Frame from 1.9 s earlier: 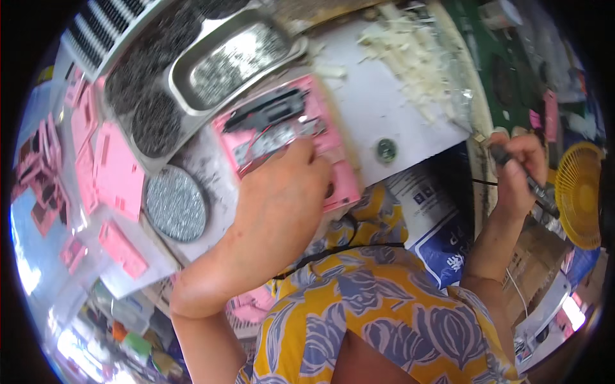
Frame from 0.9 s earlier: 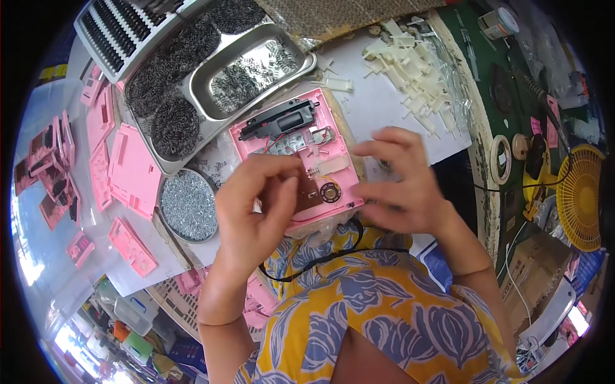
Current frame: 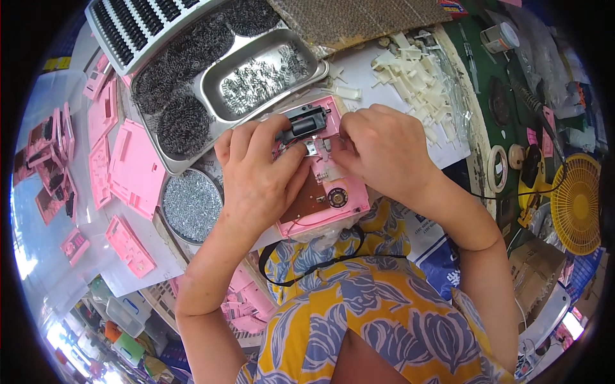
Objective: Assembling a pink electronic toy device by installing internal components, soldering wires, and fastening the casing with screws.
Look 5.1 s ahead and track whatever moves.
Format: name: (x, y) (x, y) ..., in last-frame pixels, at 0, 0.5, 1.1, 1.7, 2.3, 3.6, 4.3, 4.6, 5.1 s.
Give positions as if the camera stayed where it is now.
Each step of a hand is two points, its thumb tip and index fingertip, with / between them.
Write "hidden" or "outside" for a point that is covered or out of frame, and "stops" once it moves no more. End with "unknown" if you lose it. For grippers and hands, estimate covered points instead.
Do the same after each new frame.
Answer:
pink toy housing with electronics: (315, 168) (309, 158) (319, 163) (316, 155) (309, 152) (309, 160) (311, 160) (311, 161) (320, 213)
pink plastic back cover: hidden hidden hidden hidden hidden hidden (507, 58) (440, 119) (273, 101)
left hand: (301, 163)/(296, 151) (315, 180)/(319, 153) (310, 225)/(325, 176) (314, 213)/(329, 169) (305, 207)/(324, 172) (300, 206)/(315, 164) (311, 214)/(323, 153) (310, 222)/(326, 159) (243, 157)/(271, 124)
right hand: (340, 143)/(354, 138) (346, 172)/(346, 158) unknown

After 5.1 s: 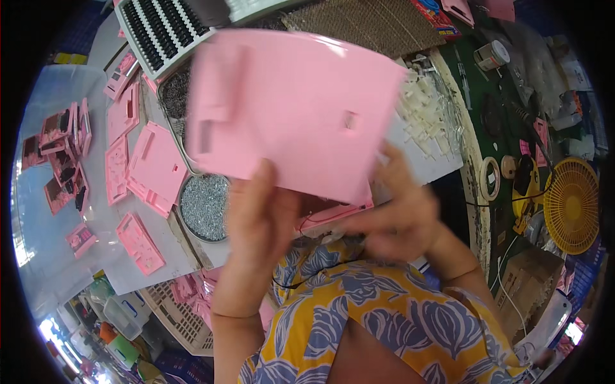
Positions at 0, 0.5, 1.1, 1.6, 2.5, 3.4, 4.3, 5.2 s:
pink toy housing with electronics: (329, 207) (330, 177) (317, 178) hidden hidden hidden hidden hidden
pink plastic back cover: (293, 115) (325, 166) (313, 172) stops
gray electric screwdriver: (209, 10) (209, 10) hidden hidden (493, 212) (490, 204) (498, 217) (451, 152)
left hand: (268, 158)/(288, 134) (300, 176)/(264, 132) (294, 205)/(274, 179) (211, 201)/(208, 203) (339, 230)/(330, 221) (340, 221)/(328, 214) (353, 214)/(354, 206) (225, 206)/(220, 202)
right hand: (375, 222)/(363, 176) (362, 185)/(368, 140) (353, 193)/(348, 151) unknown

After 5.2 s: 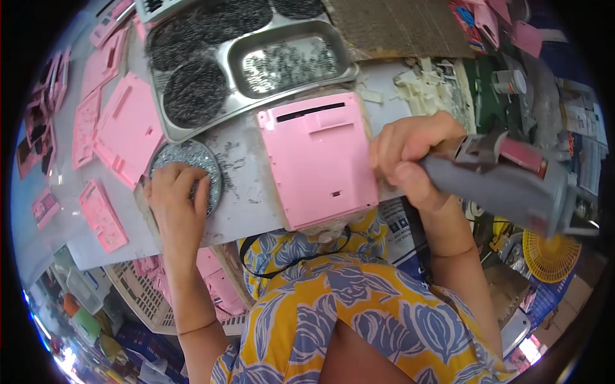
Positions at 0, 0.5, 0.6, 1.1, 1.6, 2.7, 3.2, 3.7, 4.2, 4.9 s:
gray electric screwdriver: (485, 178) (518, 173) (517, 178) (554, 233) (554, 241) (519, 87) (566, 137) (575, 170) (580, 163) (472, 81)
left hand: (205, 180)/(199, 175) (188, 159)/(184, 162) (227, 166)/(223, 162) (342, 214)/(341, 201) (335, 205)/(325, 201) (320, 153)/(324, 143) (353, 141)/(347, 142) (351, 154)/(335, 167) (348, 163)/(332, 168) (321, 163)/(315, 158)
right hand: (392, 171)/(416, 150) (480, 201)/(482, 143) (492, 218)/(491, 150) (511, 316)/(537, 269) (516, 315)/(538, 251) (434, 76)/(441, 39) (555, 148)/(526, 78) (565, 204)/(556, 126) (576, 194)/(562, 112) (354, 76)/(375, 64)

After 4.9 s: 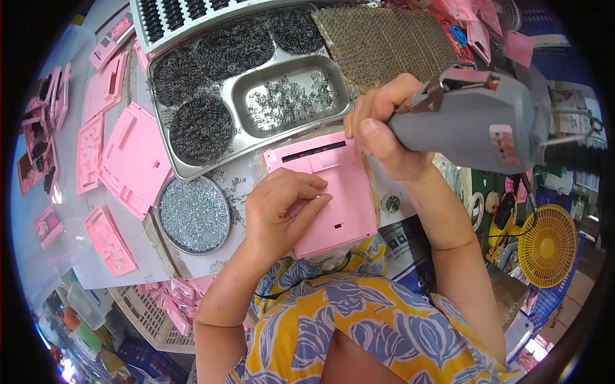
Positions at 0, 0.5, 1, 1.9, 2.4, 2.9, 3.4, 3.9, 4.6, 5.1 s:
pink plastic back cover: (325, 192) (325, 192) (325, 192) (325, 192) (325, 192) (325, 192) (325, 192) (325, 192) (325, 192) (268, 267)
gray electric screwdriver: (461, 120) (434, 248) (244, 288) (348, 112) (235, 295) (353, 204) (304, 263) (331, 375) (364, 338) (553, 277)
left hand: (322, 197)/(316, 194) (317, 199)/(314, 193) (291, 204)/(279, 202) (283, 236)/(284, 222) (281, 210)/(275, 201) (221, 207)/(210, 198) (247, 229)/(242, 230) (299, 249)/(295, 246) (268, 219)/(271, 195) (259, 254)/(234, 225)
right hand: (351, 120)/(371, 108) (390, 280)/(397, 206) (295, 316)/(297, 227) (239, 150)/(256, 127) (264, 315)/(278, 216) (245, 234)/(267, 203) (272, 263)/(276, 204) (319, 367)/(332, 303) (293, 307)/(305, 300) (583, 287)/(589, 233)

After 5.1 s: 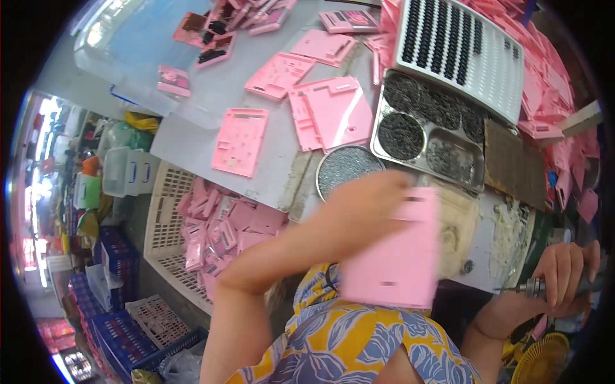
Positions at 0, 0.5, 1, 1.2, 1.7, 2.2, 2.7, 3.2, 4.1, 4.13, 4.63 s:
gray electric screwdriver: (567, 286) (568, 209) (580, 194) (517, 82) stops
pink toy housing with electronics: (215, 50) (215, 50) (211, 64) (235, 54) (469, 250) (456, 227) (450, 226) (447, 226) (445, 229) stops
left hand: (401, 231)/(401, 201) (238, 78)/(235, 74) (225, 61)/(220, 62) (221, 62)/(214, 63) (387, 233)/(404, 233) (412, 211)/(424, 205) (425, 289)/(445, 276) (401, 258)/(400, 255) (397, 269)/(402, 263) (398, 269)/(404, 262) (403, 270)/(408, 263)
right hand: (584, 294)/(587, 268) (547, 240)/(550, 203) (552, 234)/(560, 203) (553, 216)/(575, 199) (468, 219)/(441, 209) (462, 224)/(473, 200) (464, 298)/(464, 265) (426, 285)/(430, 267) (501, 138)/(501, 133) (499, 114)/(500, 107) (505, 55)/(507, 55)

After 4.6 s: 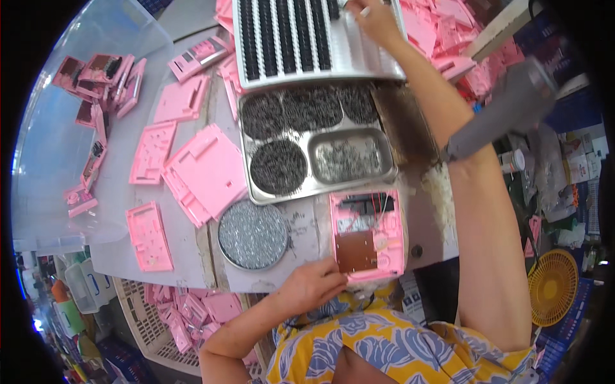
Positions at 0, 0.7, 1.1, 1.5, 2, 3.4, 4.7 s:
small white plastic latch: (406, 190) (406, 190) (406, 190) (413, 191) (440, 214) (424, 245) (385, 243)
left hand: (348, 288)/(349, 280) (338, 287)/(340, 278) (337, 289)/(341, 279) (342, 215)/(341, 210) (361, 136)/(359, 135) (377, 254)/(379, 250) (365, 266)/(367, 261)
right hand: (379, 9)/(382, 8) (384, 265)/(387, 259) (382, 270)/(387, 261) (415, 198)/(414, 186) (442, 223)/(446, 211) (422, 255)/(425, 240) (460, 167)/(464, 166)

